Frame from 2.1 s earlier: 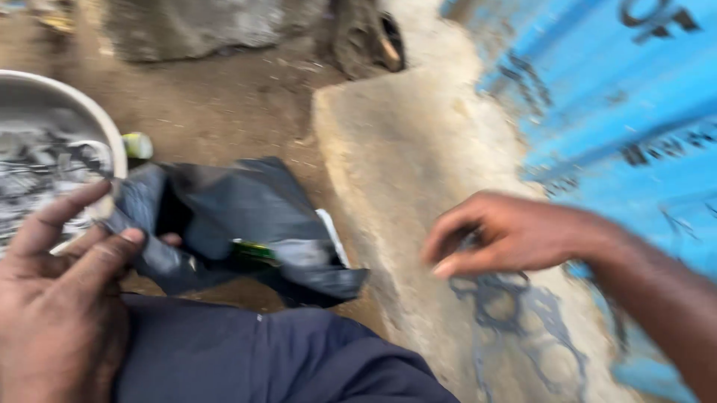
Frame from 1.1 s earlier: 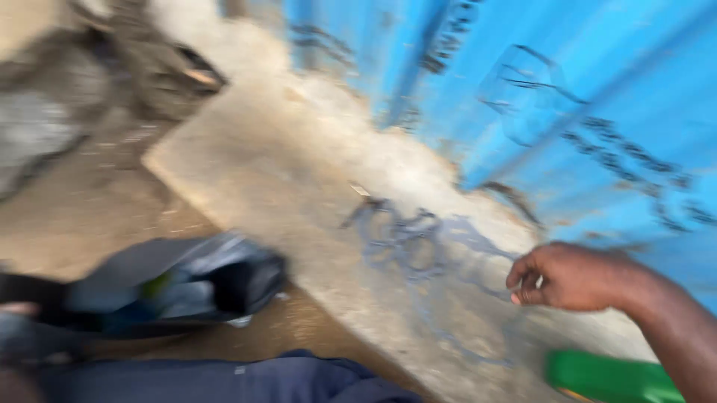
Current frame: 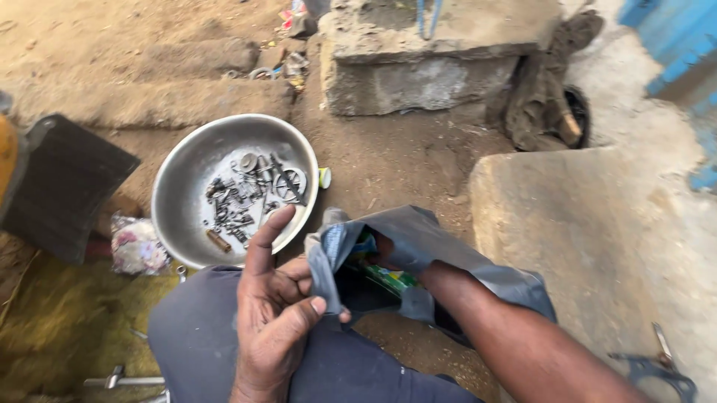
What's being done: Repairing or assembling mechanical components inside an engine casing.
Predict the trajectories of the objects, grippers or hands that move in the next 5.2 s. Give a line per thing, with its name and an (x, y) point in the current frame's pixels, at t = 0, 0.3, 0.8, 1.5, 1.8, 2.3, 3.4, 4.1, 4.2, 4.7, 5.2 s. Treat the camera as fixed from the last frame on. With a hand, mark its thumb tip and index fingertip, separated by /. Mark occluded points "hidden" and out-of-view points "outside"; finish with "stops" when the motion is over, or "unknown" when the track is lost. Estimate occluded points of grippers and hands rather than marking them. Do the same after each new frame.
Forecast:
dark grey plastic bag: (420, 257) (429, 258) (448, 274) (441, 280) (432, 268) (411, 253) (431, 262) (434, 258) (442, 256) (444, 252) (426, 270)
green plastic parts packet: (387, 276) (404, 272) (413, 276) (426, 282) (418, 260) (388, 266) (379, 270) (384, 272) (388, 274) (394, 265) (391, 273)
pale blue empty wrapper: hidden (437, 318) (440, 327) (444, 339) stops
left hand: (316, 302)/(285, 207) (322, 322)/(289, 214) (337, 376)/(327, 253) (351, 384)/(357, 262) (360, 380)/(363, 255) (358, 311)/(353, 254) (364, 311)/(343, 237) (368, 335)/(369, 248) (366, 338)/(369, 248) (374, 343)/(371, 239) (365, 306)/(355, 244)
right hand: (368, 262)/(357, 232) (385, 240)/(367, 231) (403, 289)/(391, 253) (413, 256)/(404, 243) (404, 221)/(394, 209) (410, 279)/(413, 260) (462, 279)/(444, 250) (435, 271)/(436, 243) (450, 261)/(455, 240) (465, 269)/(475, 257) (462, 331)/(447, 314)

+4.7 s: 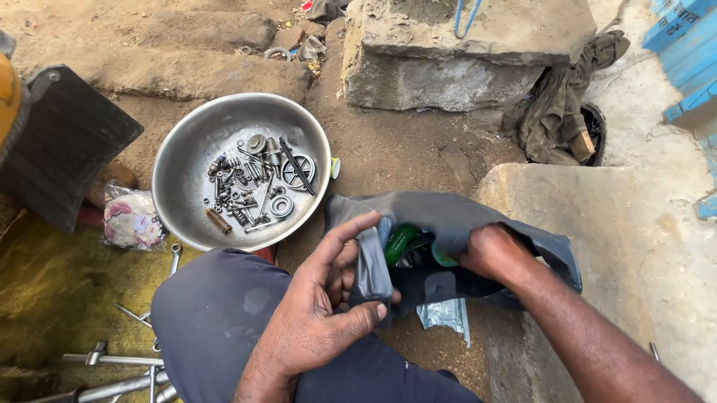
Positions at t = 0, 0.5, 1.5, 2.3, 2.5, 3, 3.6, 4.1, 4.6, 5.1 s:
dark grey plastic bag: (443, 241) (429, 253) (341, 281) hidden hidden hidden hidden hidden hidden hidden
blue and white plastic packet: hidden hidden (29, 337) (181, 287) (169, 301) outside outside outside outside outside
green-handled screwdriver: hidden hidden outside outside outside outside (203, 362) (171, 372) outside outside
silver ring spanner: hidden hidden (133, 383) (133, 383) (133, 383) (133, 383) (180, 312) (145, 333) (153, 320) (153, 320)
left hand: (380, 316)/(381, 217) (371, 282)/(363, 222) (319, 374)/(328, 338) outside outside outside outside outside outside outside
right hand: (457, 263)/(467, 251) (458, 315)/(443, 299) unknown

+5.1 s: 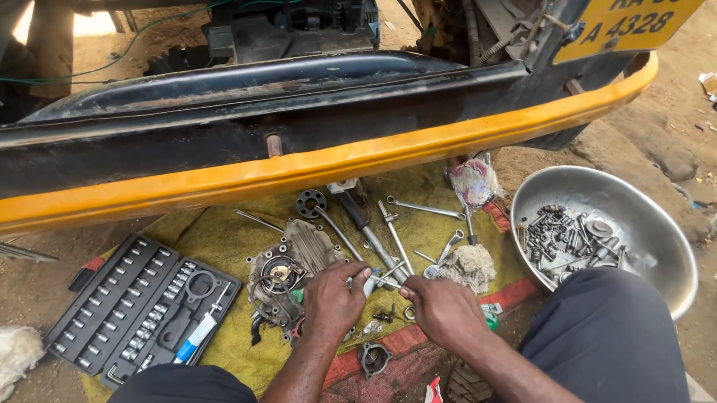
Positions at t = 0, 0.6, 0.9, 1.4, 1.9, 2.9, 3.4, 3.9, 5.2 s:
blue and white plastic packet: (370, 284) (383, 293) (376, 291) (348, 306) (363, 314) (319, 363) outside stops
small orange oil filter: hidden hidden hidden hidden hidden (341, 319) (322, 324) (305, 329) (306, 327)
metal cup-shaped filter cover: (374, 358) (374, 358) (374, 358) (374, 358) (374, 358) (374, 358) (374, 358) hidden (324, 364)
green-handled screwdriver: (484, 319) (485, 293) (485, 283) stops
left hand: (369, 274)/(367, 269) (382, 271)/(382, 271) (377, 270)/(377, 269) (327, 256)/(336, 255) (333, 247)/(362, 258) (314, 279)/(316, 315) (303, 364)/(284, 355) (315, 339)/(297, 339) (305, 375)/(317, 337)
right hand: (403, 287)/(407, 294) (426, 258)/(426, 245) (387, 284)/(393, 278) (376, 335)/(381, 336) (376, 305)/(375, 298) (342, 304)/(349, 311) (331, 333)/(334, 322) (318, 346)/(320, 329) (350, 374)/(315, 346)

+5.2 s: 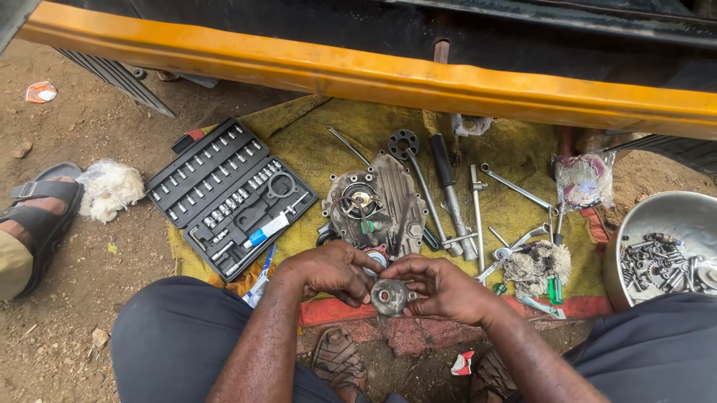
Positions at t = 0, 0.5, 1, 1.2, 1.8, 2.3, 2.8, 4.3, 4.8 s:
metal cup-shaped filter cover: (389, 297) (389, 285) (377, 275) (374, 273) (377, 273) (377, 270) (376, 270) (369, 264) (370, 266)
left hand: (364, 299)/(380, 271) (381, 293)/(373, 268) (370, 283)/(360, 269) (368, 283)/(356, 266) (368, 282)/(359, 266) (370, 276)/(360, 262) (369, 274)/(359, 264) (381, 275)/(364, 276) (381, 276)/(365, 267)
right hand: (408, 316)/(382, 278) (406, 296)/(394, 262) (398, 264)/(392, 254) (392, 261)/(388, 252) (392, 260)/(388, 252) (393, 258)/(388, 249) (404, 255)/(398, 242) (399, 245)/(401, 242) (401, 249)/(397, 244)

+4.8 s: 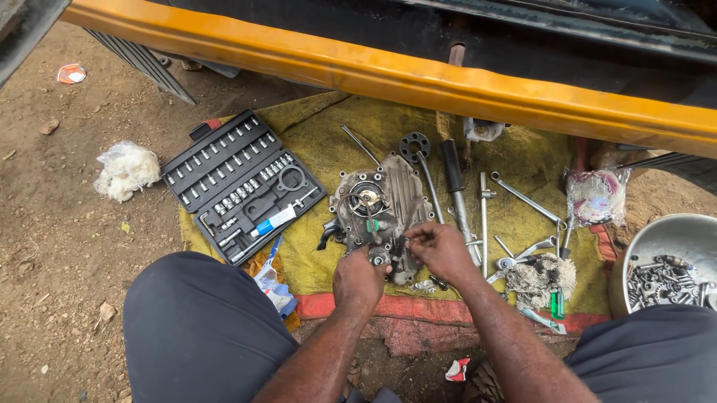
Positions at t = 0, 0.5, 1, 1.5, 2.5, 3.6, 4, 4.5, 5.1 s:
small orange oil filter: (379, 252) (379, 252) (379, 252) (379, 252) (379, 252) (379, 252) (379, 252) (358, 285) (434, 241)
metal cup-shaped filter cover: (379, 260) (382, 257) (379, 260) (378, 260) (380, 264) (369, 262) (315, 207) (345, 217) (348, 197)
left hand: (388, 270)/(373, 260) (392, 271)/(372, 258) (390, 270)/(364, 253) (389, 270)/(365, 254) (389, 272)/(364, 256) (373, 272)/(353, 253) (308, 225)/(307, 205) (300, 214)/(357, 208) (298, 203)/(357, 194)
right hand: (411, 246)/(407, 240) (408, 254)/(405, 247) (402, 257)/(402, 253) (402, 261)/(401, 258) (407, 262)/(405, 258) (417, 257)/(414, 254) (400, 263)/(395, 275) (362, 298)/(374, 287) (436, 257)/(434, 229)

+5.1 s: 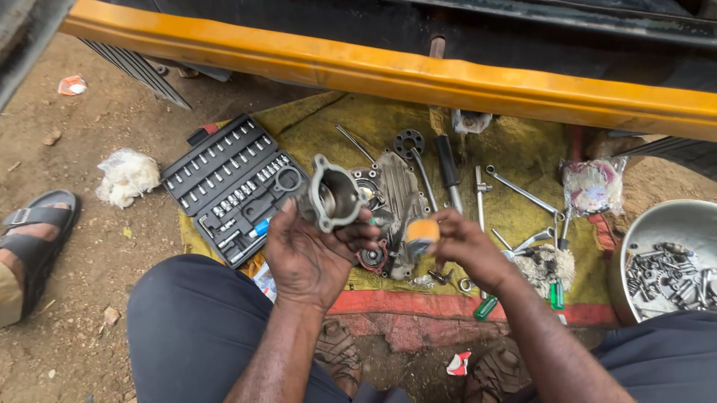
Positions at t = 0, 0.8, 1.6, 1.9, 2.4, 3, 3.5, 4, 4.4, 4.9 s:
small orange oil filter: (422, 235) (366, 259) (363, 263) hidden hidden hidden hidden hidden hidden hidden
metal cup-shaped filter cover: (334, 195) (307, 190) (374, 224) (383, 226) (380, 258) (368, 258) (369, 261) (373, 259) stops
left hand: (286, 202)/(343, 192) (272, 196)/(320, 189) (375, 245)/(363, 205) (387, 253)/(366, 190) (394, 272)/(361, 244) (381, 267)/(347, 251) stops
right hand: (427, 251)/(426, 224) (377, 263)/(378, 251) (406, 224)/(401, 226) (416, 211)/(405, 222) (398, 243)/(397, 246) (381, 247)/(381, 246) (381, 244)/(379, 245) (393, 244)/(387, 241) (395, 243)/(394, 239) (390, 247)/(387, 242)

